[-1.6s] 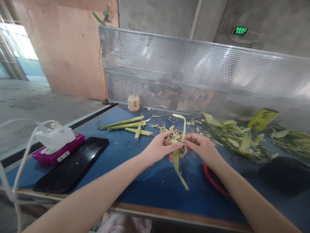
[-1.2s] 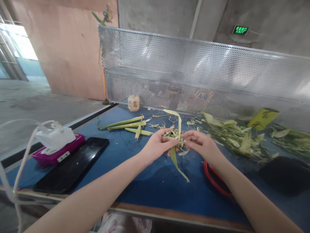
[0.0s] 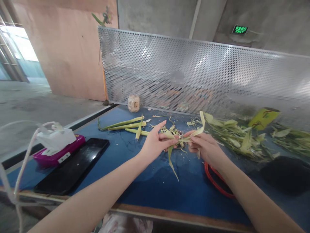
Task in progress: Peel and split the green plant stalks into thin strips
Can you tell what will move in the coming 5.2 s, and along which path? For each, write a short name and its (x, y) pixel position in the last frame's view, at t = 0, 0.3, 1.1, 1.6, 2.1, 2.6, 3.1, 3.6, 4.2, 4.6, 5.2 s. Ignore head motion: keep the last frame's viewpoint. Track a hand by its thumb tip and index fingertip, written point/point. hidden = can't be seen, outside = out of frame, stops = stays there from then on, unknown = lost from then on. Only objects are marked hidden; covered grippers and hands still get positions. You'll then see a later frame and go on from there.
left hand: (178, 140)/(165, 121) (173, 133)/(164, 122) (180, 142)/(172, 128) (179, 142)/(175, 130) (177, 141)/(175, 132) (173, 134)/(175, 132) (176, 141)/(174, 131) (174, 140)/(169, 125) (178, 140)/(172, 131) (175, 139)/(170, 130) (175, 143)/(169, 126)
right hand: (190, 137)/(186, 138) (188, 138)/(183, 138) (196, 138)/(183, 144) (198, 138)/(193, 147) (213, 136)/(194, 150) (191, 135)/(188, 145) (189, 138)/(188, 148) (188, 138)/(187, 132) (187, 145)/(186, 130) (181, 152)/(181, 134) (177, 150)/(179, 134)

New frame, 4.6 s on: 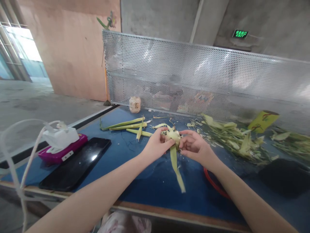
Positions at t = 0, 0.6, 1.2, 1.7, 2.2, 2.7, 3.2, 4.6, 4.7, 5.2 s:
green stalk with loose pale leaves: (174, 138) (175, 141) (184, 140) (190, 140) (185, 149) (184, 149) (181, 149) (178, 140) (177, 141) (175, 142)
left hand: (175, 140)/(171, 131) (175, 143)/(170, 127) (168, 127)/(165, 117) (169, 128)/(190, 160) (180, 140)/(179, 146) (184, 148)/(182, 143) (182, 146)/(180, 139) (176, 137)/(172, 132) stops
right hand: (181, 152)/(181, 135) (177, 151)/(179, 135) (182, 144)/(183, 134) (196, 131)/(187, 132) (195, 141)/(184, 145) (189, 144)/(185, 142) (184, 152)/(182, 143) (184, 145)/(179, 133) (183, 146)/(180, 130) (185, 142)/(185, 137)

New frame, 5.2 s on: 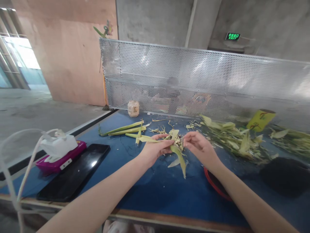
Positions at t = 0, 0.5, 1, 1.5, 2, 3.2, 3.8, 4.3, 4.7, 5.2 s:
green stalk with loose pale leaves: (174, 146) (172, 146) (173, 147) (175, 147) (174, 146) (177, 149) (175, 148) (174, 153) (172, 151) (171, 144)
left hand: (174, 141)/(168, 135) (172, 140)/(165, 136) (175, 145)/(170, 135) (176, 147)/(172, 136) (175, 147)/(174, 138) (179, 154)/(178, 138) (176, 150)/(172, 141) (178, 157)/(175, 144) (181, 158)/(182, 152) (182, 152)/(180, 144)
right hand: (184, 145)/(184, 140) (181, 150)/(181, 149) (181, 147)/(178, 147) (181, 147)/(180, 147) (178, 156)/(174, 145) (182, 146)/(179, 148) (184, 144)/(188, 155) (183, 156)/(180, 161) (180, 153)/(174, 152) (183, 150)/(171, 147)

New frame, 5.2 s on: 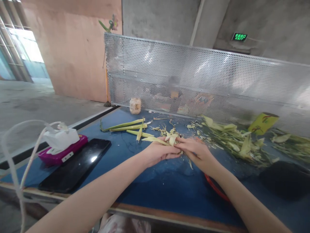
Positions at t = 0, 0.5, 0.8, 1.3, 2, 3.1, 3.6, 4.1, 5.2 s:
green stalk with loose pale leaves: (172, 142) (170, 143) (177, 149) (179, 152) (180, 158) (183, 149) (180, 155) (180, 155) (180, 152)
left hand: (183, 150)/(181, 142) (178, 143)/(178, 140) (179, 144)/(181, 143) (183, 150)/(184, 148) (192, 157)/(188, 153) (186, 155)/(183, 144) (185, 157)/(181, 142) (182, 157)/(178, 148) (184, 152)/(180, 144)
right hand: (184, 149)/(172, 145) (182, 148)/(172, 144) (182, 148)/(176, 145) (178, 150)/(173, 145) (179, 155)/(169, 150) (192, 139)/(192, 134) (187, 152)/(184, 152) (186, 156)/(180, 148) (181, 148)/(173, 140)

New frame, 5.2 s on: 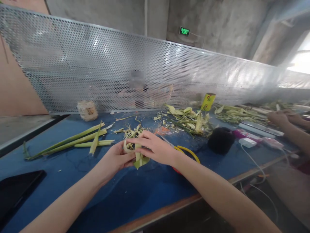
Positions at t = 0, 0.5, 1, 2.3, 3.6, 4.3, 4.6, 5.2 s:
green stalk with loose pale leaves: (137, 154) (134, 153) (135, 150) (136, 147) (130, 139) stops
left hand: (141, 152)/(139, 145) (138, 149)/(136, 142) (135, 149)/(133, 140) (136, 144)/(131, 135) (125, 140)/(124, 133) (133, 142)/(126, 128) (128, 139)/(122, 125) (133, 139)/(127, 126)
right hand: (137, 150)/(127, 144) (137, 150)/(130, 149) (138, 145)/(134, 147) (137, 146)/(136, 146) (136, 149)/(138, 150) (135, 152)/(140, 153) (135, 152)/(142, 153) (142, 136)/(144, 142)

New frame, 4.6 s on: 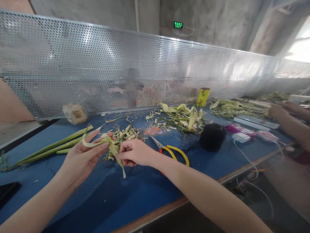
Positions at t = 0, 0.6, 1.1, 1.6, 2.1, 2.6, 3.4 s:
green stalk with loose pale leaves: (111, 145) (111, 146) (115, 150) (116, 153) (115, 150) (110, 148) (115, 151)
left hand: (108, 144)/(103, 129) (112, 144)/(107, 130) (119, 156)/(98, 126) (120, 157)/(106, 133) (121, 150)/(112, 131) (116, 146)/(103, 127) (116, 148)/(96, 125)
right hand: (116, 157)/(123, 158) (121, 141)/(125, 146) (116, 153)/(120, 153) (117, 148)/(120, 149) (116, 143)/(122, 146) (115, 155)/(117, 143) (124, 151)/(128, 150)

